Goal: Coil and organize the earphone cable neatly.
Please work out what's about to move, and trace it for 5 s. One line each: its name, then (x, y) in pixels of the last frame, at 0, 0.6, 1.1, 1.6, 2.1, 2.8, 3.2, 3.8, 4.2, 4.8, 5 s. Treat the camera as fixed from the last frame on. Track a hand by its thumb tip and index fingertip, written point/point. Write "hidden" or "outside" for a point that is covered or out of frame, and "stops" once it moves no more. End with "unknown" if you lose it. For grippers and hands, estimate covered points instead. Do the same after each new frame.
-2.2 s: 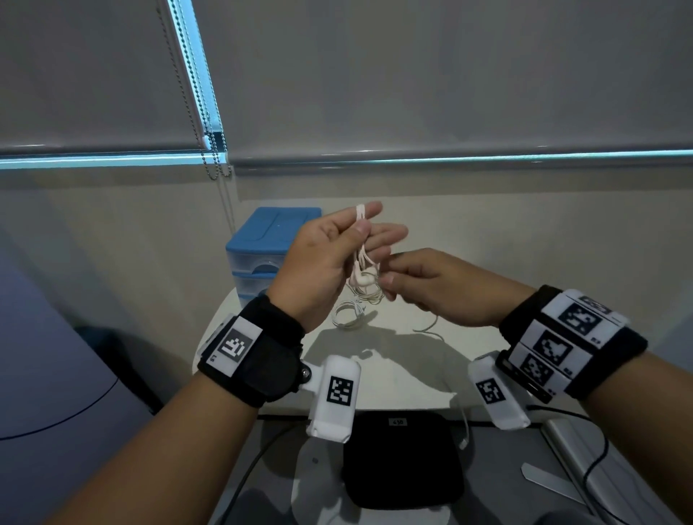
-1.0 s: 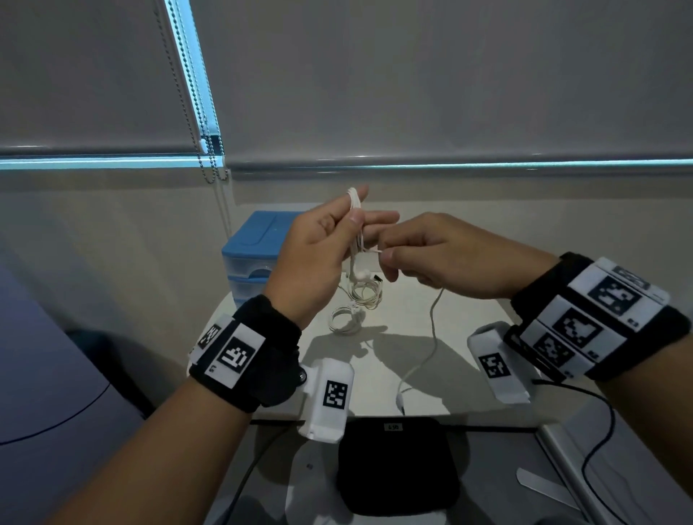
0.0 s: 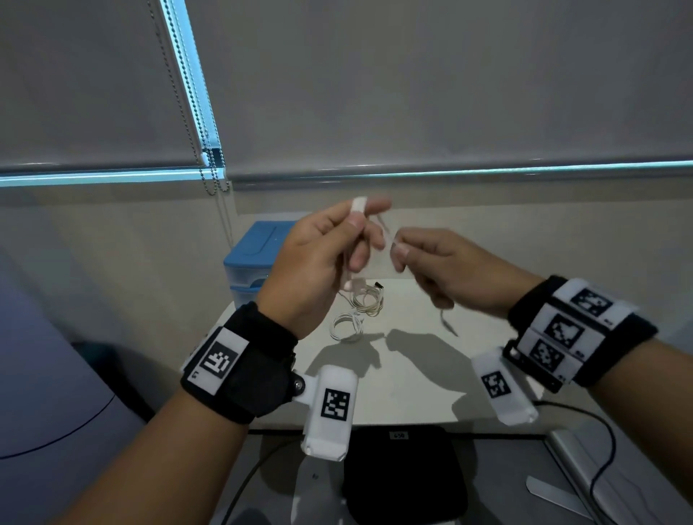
white earphone cable: (361, 222) (375, 252) (367, 272) (367, 277) (369, 271) (374, 283) (379, 278) (389, 273) (389, 291) (397, 347) (395, 348)
left hand: (358, 218)/(382, 209) (366, 239)/(375, 271) (366, 257)/(363, 245) (360, 260)/(366, 256) (361, 253)/(365, 246) (360, 269)/(363, 258) (363, 257)/(368, 249) (375, 256)/(380, 256) (376, 281)/(379, 285) (380, 337)/(381, 341) (375, 334)/(368, 333)
right hand: (399, 245)/(405, 270) (377, 249)/(370, 235) (378, 252)/(393, 268) (392, 261)/(391, 268) (376, 265)/(386, 240) (387, 274)/(387, 253) (394, 284)/(394, 252) (405, 286)/(395, 256) (402, 290)/(400, 285) (415, 347)/(404, 352) (417, 339)/(406, 335)

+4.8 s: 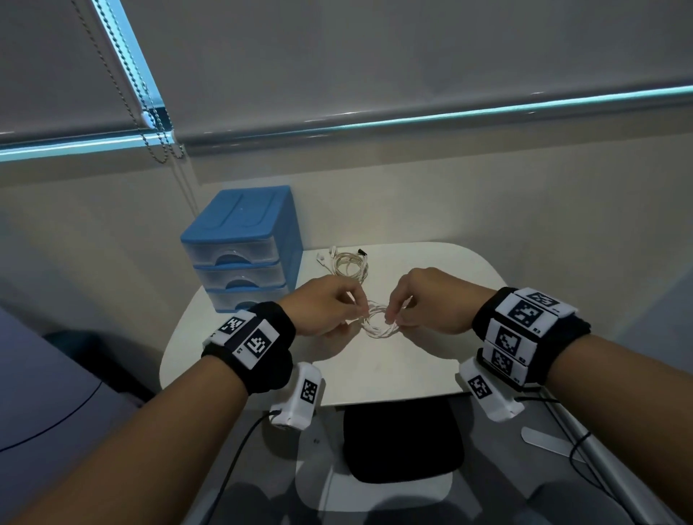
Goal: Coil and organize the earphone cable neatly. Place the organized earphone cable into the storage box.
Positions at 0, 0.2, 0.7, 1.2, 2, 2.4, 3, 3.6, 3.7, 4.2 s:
clear plastic drawer: (232, 250) (232, 250) (232, 250) (232, 250) (232, 250) (222, 251) (228, 269) (227, 282) (225, 284) (217, 289)
left hand: (362, 309)/(363, 313) (357, 306)/(349, 305) (365, 311)/(370, 313) (301, 263)/(312, 266) (205, 251)/(184, 250) (222, 239)/(198, 241) (194, 261)/(189, 267) (177, 284)/(177, 287) (173, 290)/(176, 290) (163, 301)/(171, 298)
right hand: (400, 317)/(388, 323) (402, 308)/(390, 305) (403, 313)/(391, 315) (367, 256)/(353, 254) (246, 234)/(230, 226) (245, 226)/(226, 224) (255, 224)/(226, 224) stops

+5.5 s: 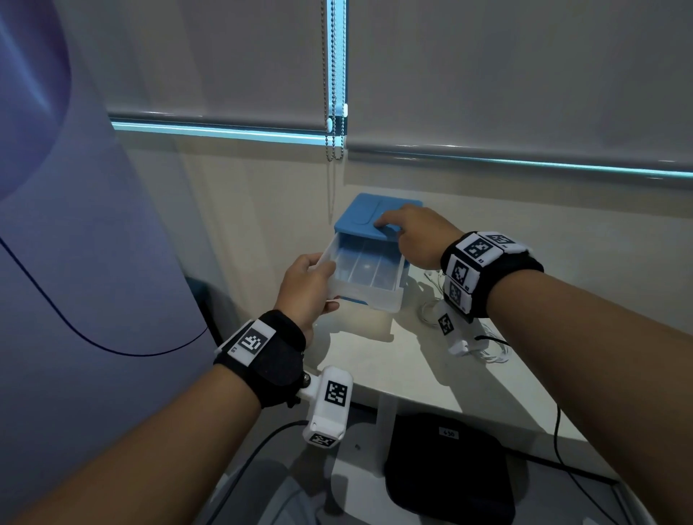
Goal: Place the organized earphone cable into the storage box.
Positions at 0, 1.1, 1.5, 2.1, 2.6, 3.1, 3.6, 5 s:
white earphone cable: (494, 352) (495, 347) (490, 350) (489, 350) (498, 276) (386, 224) (359, 267) (339, 264)
left hand: (328, 260)/(333, 256) (488, 333)/(468, 329) (480, 340)/(470, 339) (484, 341)/(472, 330) (497, 277)/(492, 262) (383, 216)/(376, 208) (349, 245)/(354, 239) (333, 239)/(353, 229)
right hand: (407, 236)/(377, 224) (508, 339)/(533, 340) (506, 345)/(514, 341) (493, 344)/(516, 337) (498, 275)/(508, 281) (398, 222)/(399, 216) (373, 248)/(369, 243) (332, 275)/(359, 263)

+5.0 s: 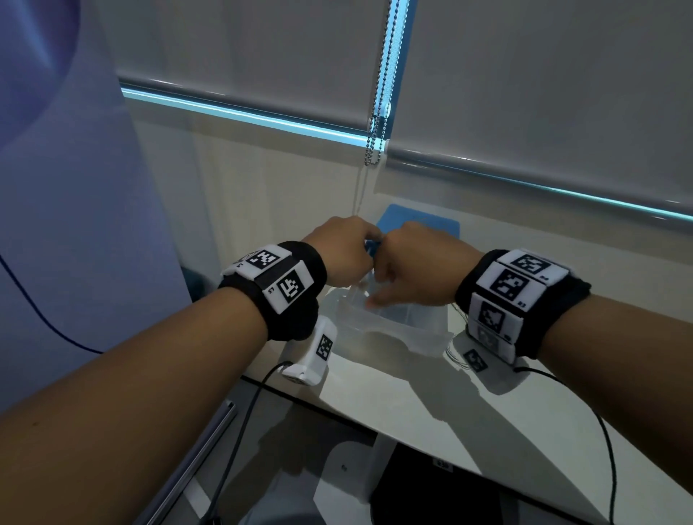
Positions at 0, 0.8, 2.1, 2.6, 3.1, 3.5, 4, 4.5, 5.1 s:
white earphone cable: (368, 286) (376, 276) hidden (388, 275) stops
small white coiled earphone cable: (455, 352) (455, 352) (455, 352) (473, 360) (492, 368) (523, 370) (555, 287) (440, 257) (405, 297)
left hand: (365, 257)/(388, 247) (369, 252)/(387, 234) (534, 276)/(533, 286) (482, 351)/(464, 330) (483, 372)/(474, 355) (510, 349)/(514, 349) (558, 274)/(576, 271) (445, 249)/(456, 235) (402, 278)/(409, 266)
right hand: (364, 301)/(399, 291) (391, 296)/(391, 287) (534, 290)/(539, 302) (518, 365)/(521, 371) (509, 380)/(531, 375) (541, 376)/(545, 376) (565, 302)/(568, 271) (450, 262)/(454, 259) (415, 285)/(421, 282)

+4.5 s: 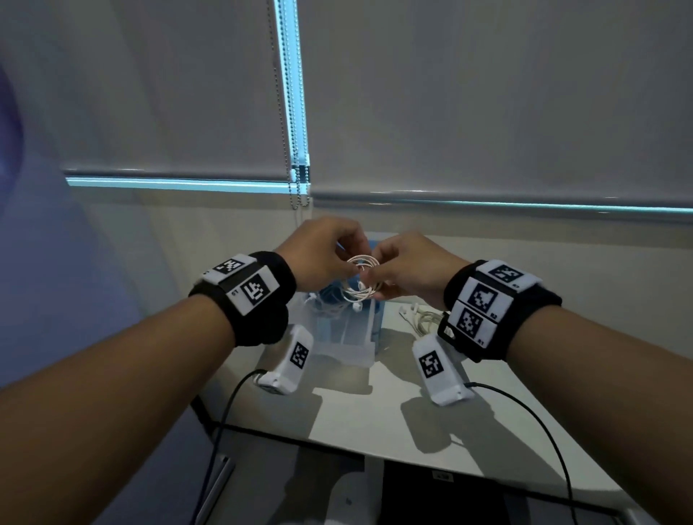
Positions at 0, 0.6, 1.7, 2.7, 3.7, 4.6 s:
small white coiled earphone cable: (360, 278) (341, 318) (326, 315) (342, 308) (354, 305) (354, 305)
left hand: (358, 271)/(364, 258) (332, 302)/(335, 291) (310, 302)/(334, 270) (307, 294)/(334, 265) (503, 303)/(503, 299) (440, 340)/(429, 331)
right hand: (365, 281)/(369, 278) (347, 306)/(352, 302) (331, 334)/(315, 324) (351, 306)/(338, 299) (491, 319)/(494, 325) (454, 320)/(465, 323)

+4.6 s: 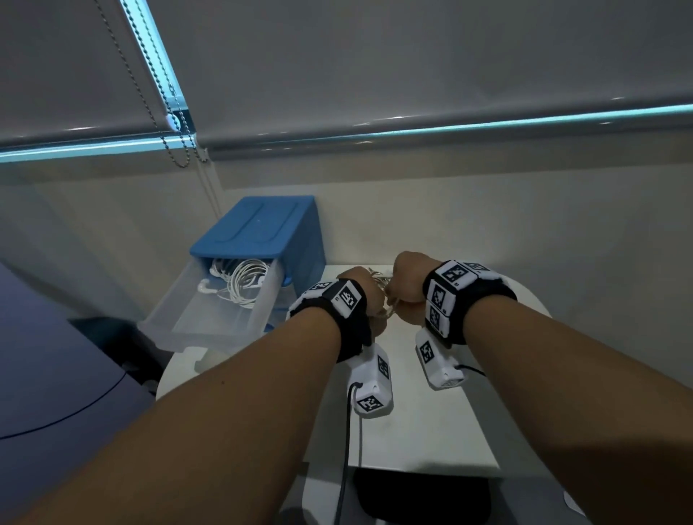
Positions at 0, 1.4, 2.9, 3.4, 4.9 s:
cream coiled earphone cable: (382, 288) (260, 217) (200, 270) (207, 298) (214, 280)
clear plastic drawer: (214, 307) (214, 307) (214, 307) (214, 307) (228, 301)
left hand: (378, 305)/(370, 296) (242, 199)/(243, 157) (188, 252)/(187, 232) (195, 277)/(207, 272) (201, 307)/(208, 304)
right hand: (395, 281)/(403, 285) (270, 214)/(275, 217) (201, 267)/(215, 272) (214, 300)/(213, 284) (229, 304)/(239, 294)

